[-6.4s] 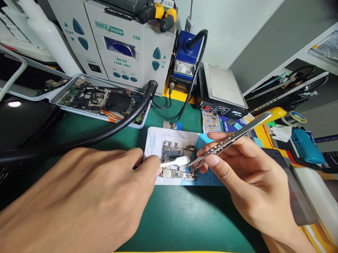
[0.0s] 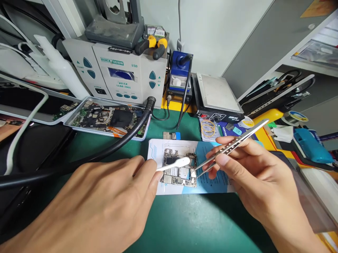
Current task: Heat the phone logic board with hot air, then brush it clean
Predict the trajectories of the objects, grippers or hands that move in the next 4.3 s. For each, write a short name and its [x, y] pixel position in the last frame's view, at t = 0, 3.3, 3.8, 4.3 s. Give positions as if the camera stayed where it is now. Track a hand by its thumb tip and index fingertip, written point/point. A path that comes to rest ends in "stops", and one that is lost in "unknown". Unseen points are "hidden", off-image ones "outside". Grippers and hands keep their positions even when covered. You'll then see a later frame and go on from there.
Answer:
white toothbrush with dark grip: [166, 167] [149, 160] [149, 160] [153, 156]
perforated metal tweezers: [231, 146] hidden [337, 235] [273, 145]
left hand: [147, 172]/[146, 179] outside unknown

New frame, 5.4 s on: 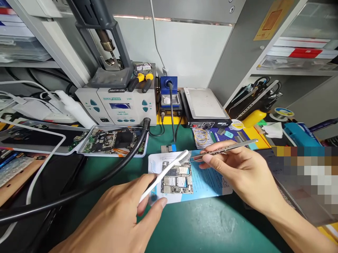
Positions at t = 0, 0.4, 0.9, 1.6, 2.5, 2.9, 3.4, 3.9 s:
white toothbrush with dark grip: [158, 179] [156, 165] [168, 172] [165, 170] [168, 169] stops
perforated metal tweezers: [225, 150] [221, 155] [228, 155] [209, 169] [208, 170] stops
left hand: [157, 192]/[159, 200] [151, 175]/[153, 173] [171, 199]/[166, 173] [171, 195]/[173, 181] [171, 197]/[171, 179] [169, 194]/[170, 181] stops
right hand: [200, 154]/[205, 155] [203, 161]/[208, 160] [207, 165]/[211, 161] [184, 178]/[189, 178] [185, 179]/[187, 178] [184, 181]/[186, 180] stops

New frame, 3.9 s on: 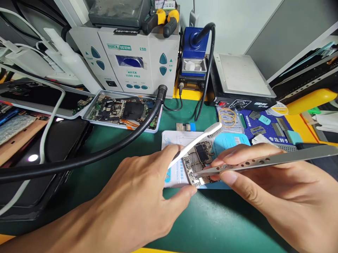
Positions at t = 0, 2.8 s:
phone logic board: [199, 164] [228, 200]

